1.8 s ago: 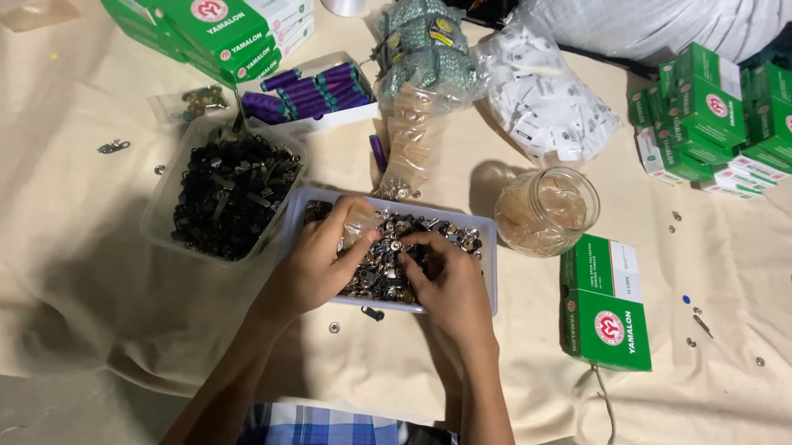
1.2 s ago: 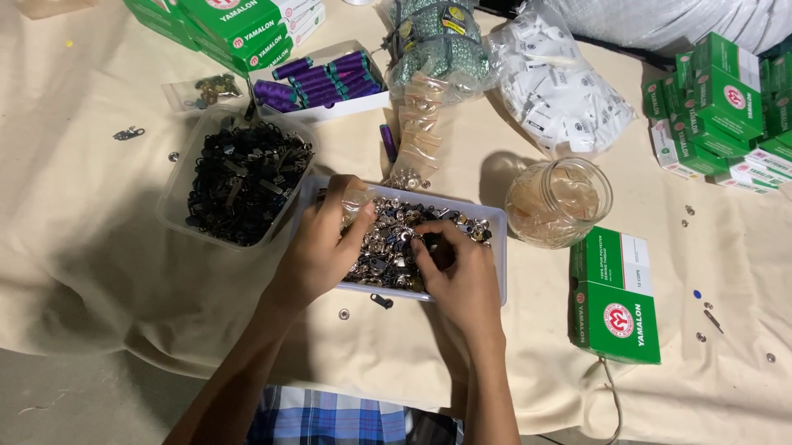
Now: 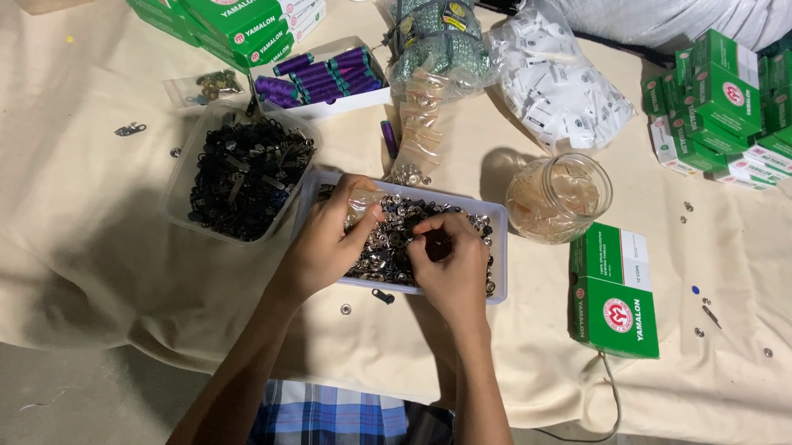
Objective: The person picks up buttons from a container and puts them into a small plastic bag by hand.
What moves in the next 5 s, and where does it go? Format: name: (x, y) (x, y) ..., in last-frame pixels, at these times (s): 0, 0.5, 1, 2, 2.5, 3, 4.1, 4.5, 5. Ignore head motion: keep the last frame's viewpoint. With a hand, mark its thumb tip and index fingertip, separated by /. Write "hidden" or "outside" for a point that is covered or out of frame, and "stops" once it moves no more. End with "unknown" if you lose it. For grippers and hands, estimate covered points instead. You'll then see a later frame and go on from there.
small clear plastic bag of buttons: (361, 203) (360, 200) (369, 202) (370, 203) (372, 203) (374, 204) (373, 222) (379, 236) (379, 230)
left hand: (372, 210)/(374, 193) (373, 205)/(372, 188) (378, 215)/(387, 197) (366, 191)/(378, 183) (364, 195)/(375, 187) (368, 200)/(381, 190) (389, 234)/(395, 200) (397, 255)/(401, 221) (394, 247)/(398, 213)
right hand: (421, 239)/(416, 232) (411, 244)/(413, 231) (413, 229)/(412, 227) (418, 249)/(426, 228) (426, 238)/(423, 226) (422, 241)/(427, 236) (439, 220)/(436, 211) (411, 236)/(408, 225) (425, 236)/(425, 209)

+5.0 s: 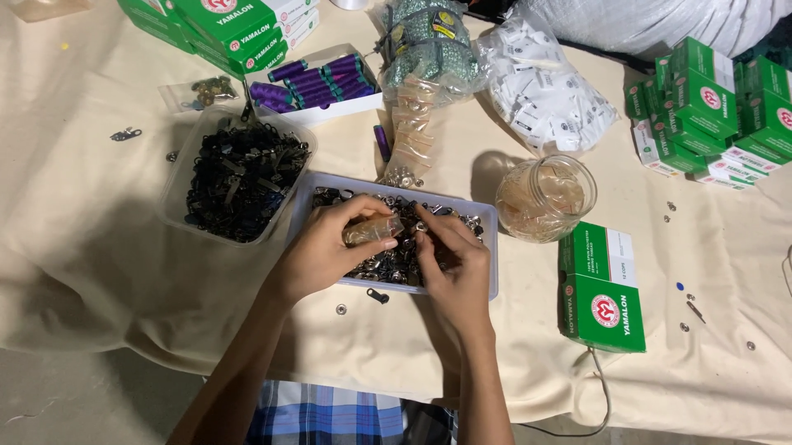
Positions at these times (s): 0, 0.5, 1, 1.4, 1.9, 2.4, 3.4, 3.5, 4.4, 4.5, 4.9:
small clear plastic bag of buttons: (372, 230) (371, 236) (349, 201) (341, 197) (344, 199) (363, 218) (366, 229) (368, 230) (363, 221) (354, 210) (339, 207)
left hand: (387, 246)/(391, 213) (388, 251)/(396, 219) (343, 185)/(359, 180) (358, 197)/(365, 197) (359, 191)/(368, 187) (381, 226)/(382, 208) (385, 234)/(398, 225) (387, 236)/(400, 228) (381, 230)/(376, 213) (368, 210)/(359, 200) (340, 198)/(351, 179)
right hand: (418, 235)/(417, 209) (405, 240)/(394, 220) (378, 258)/(374, 240) (384, 251)/(383, 242) (360, 247)/(367, 239) (417, 229)/(411, 221) (398, 236)/(395, 226) (399, 234)/(396, 226) (424, 228)/(411, 224) (429, 223)/(420, 219) (375, 251)/(378, 237)

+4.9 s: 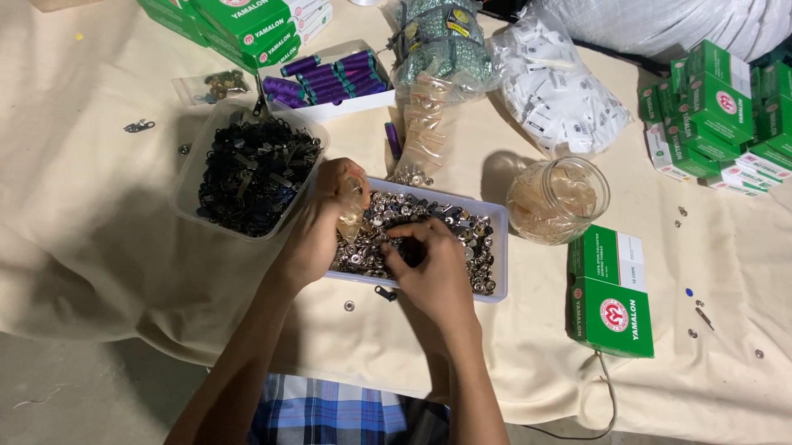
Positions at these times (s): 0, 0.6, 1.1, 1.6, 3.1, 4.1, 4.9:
small clear plastic bag of buttons: (351, 203) (372, 201) (396, 219) (393, 224) (372, 206) (370, 217) (379, 231)
left hand: (353, 195)/(364, 175) (369, 197)/(374, 190) (393, 218)/(412, 210) (399, 221)/(418, 215) (391, 220)/(386, 205) (388, 232)/(383, 220) (394, 249)/(407, 223)
right hand: (386, 248)/(388, 234) (383, 244)/(378, 236) (451, 221)/(444, 224) (415, 231)/(405, 222) (420, 218)/(415, 212) (419, 229)/(420, 218) (416, 233)/(401, 228)

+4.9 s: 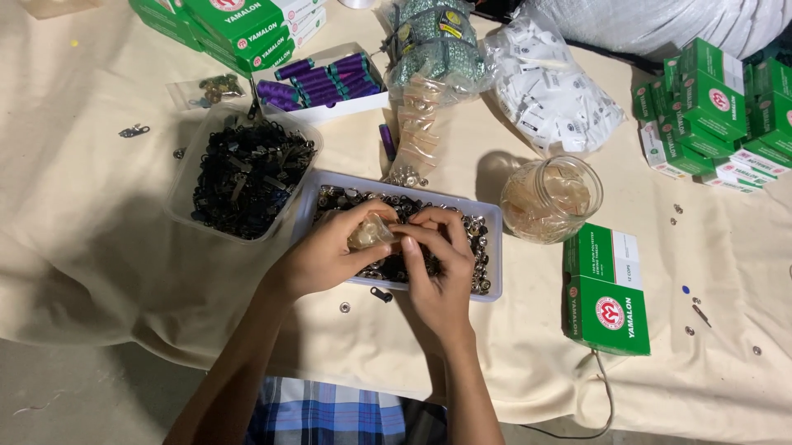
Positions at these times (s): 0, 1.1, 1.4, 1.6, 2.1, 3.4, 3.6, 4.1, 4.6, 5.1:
small clear plastic bag of buttons: (371, 232) (464, 155) (438, 174) (434, 181) (457, 173) (416, 163) (407, 174) stops
left hand: (387, 250)/(400, 225) (376, 216)/(381, 196) (380, 221)/(387, 209) (381, 221)/(390, 210) (389, 230)/(398, 216) (426, 182)/(401, 164) (418, 188)/(391, 185) (350, 193)/(325, 171) (308, 202)/(282, 174) (490, 272)/(486, 260)
right hand: (408, 234)/(393, 229) (488, 157)/(490, 153) (461, 177)/(465, 172) (451, 188)/(452, 177) (481, 165)/(477, 160) (437, 162)/(432, 158) (424, 183)/(422, 178) (426, 250)/(422, 255) (414, 251)/(424, 271) (560, 196)/(563, 189)

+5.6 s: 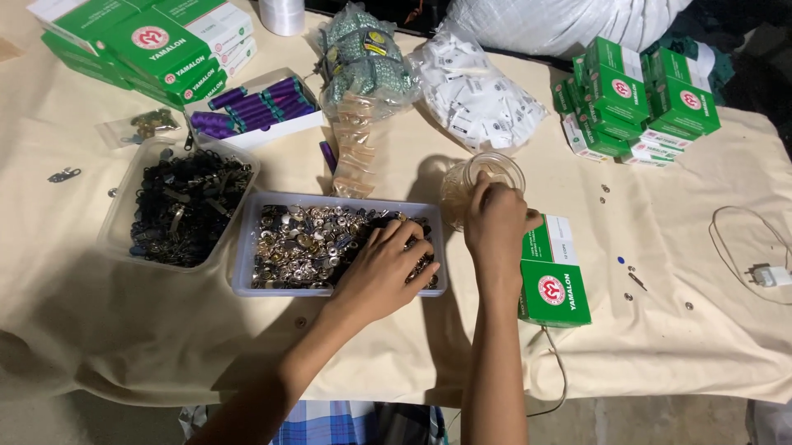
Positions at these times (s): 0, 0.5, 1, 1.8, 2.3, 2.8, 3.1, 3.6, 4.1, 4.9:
small clear plastic zip bag: hidden (487, 202) (364, 281) (319, 301) (300, 301) (327, 278) (335, 283) (342, 317) (360, 342) (344, 332)
left hand: (433, 265)/(428, 258) (431, 256)/(437, 228) (345, 273)/(368, 262) (290, 278)/(328, 258) (264, 283)/(301, 255) (341, 310)/(331, 282) (356, 323)/(352, 281) (351, 327)/(351, 317) (363, 377)/(366, 327) (353, 348)/(371, 302)
right hand: (482, 175)/(472, 207) (476, 219)/(499, 207) (385, 288)/(382, 292) (355, 312)/(346, 308) (322, 337)/(332, 312) (378, 303)/(371, 303) (385, 301)/(378, 303) (370, 337)/(367, 329) (352, 359)/(348, 348) (363, 347)/(364, 342)

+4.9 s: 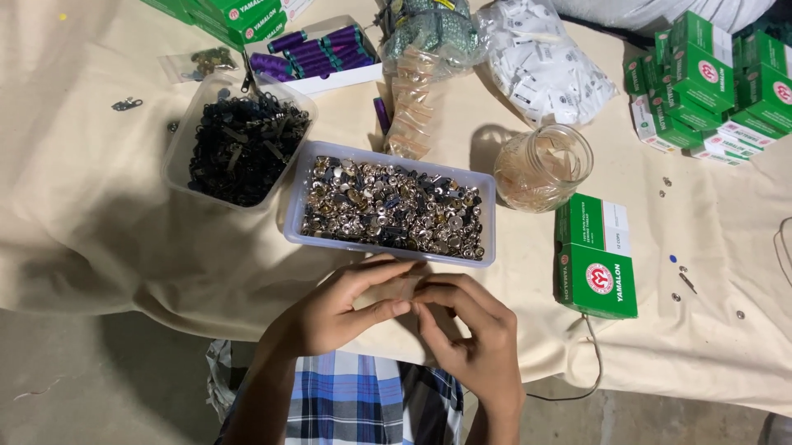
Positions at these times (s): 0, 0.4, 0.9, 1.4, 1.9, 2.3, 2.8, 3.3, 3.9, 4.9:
small clear plastic zip bag: (398, 288) (390, 293) (358, 248) (326, 177) (340, 167) (331, 164) (330, 167) (339, 183) (346, 195) (332, 159)
left hand: (407, 304)/(426, 263) (404, 306)/(429, 298) (366, 275)/(361, 222) (322, 201)/(325, 156) (345, 167)/(336, 135) (336, 160)/(320, 128) (332, 161)/(335, 128) (364, 198)/(361, 156) (369, 216)/(371, 172) (327, 161)/(340, 127)
right hand: (418, 304)/(419, 300) (412, 317)/(400, 301) (400, 223)/(392, 213) (406, 209)/(402, 198) (364, 225)/(357, 218) (354, 234)/(343, 220) (365, 222)/(354, 212) (396, 194)/(394, 185) (382, 193)/(379, 181) (362, 226)/(360, 215)

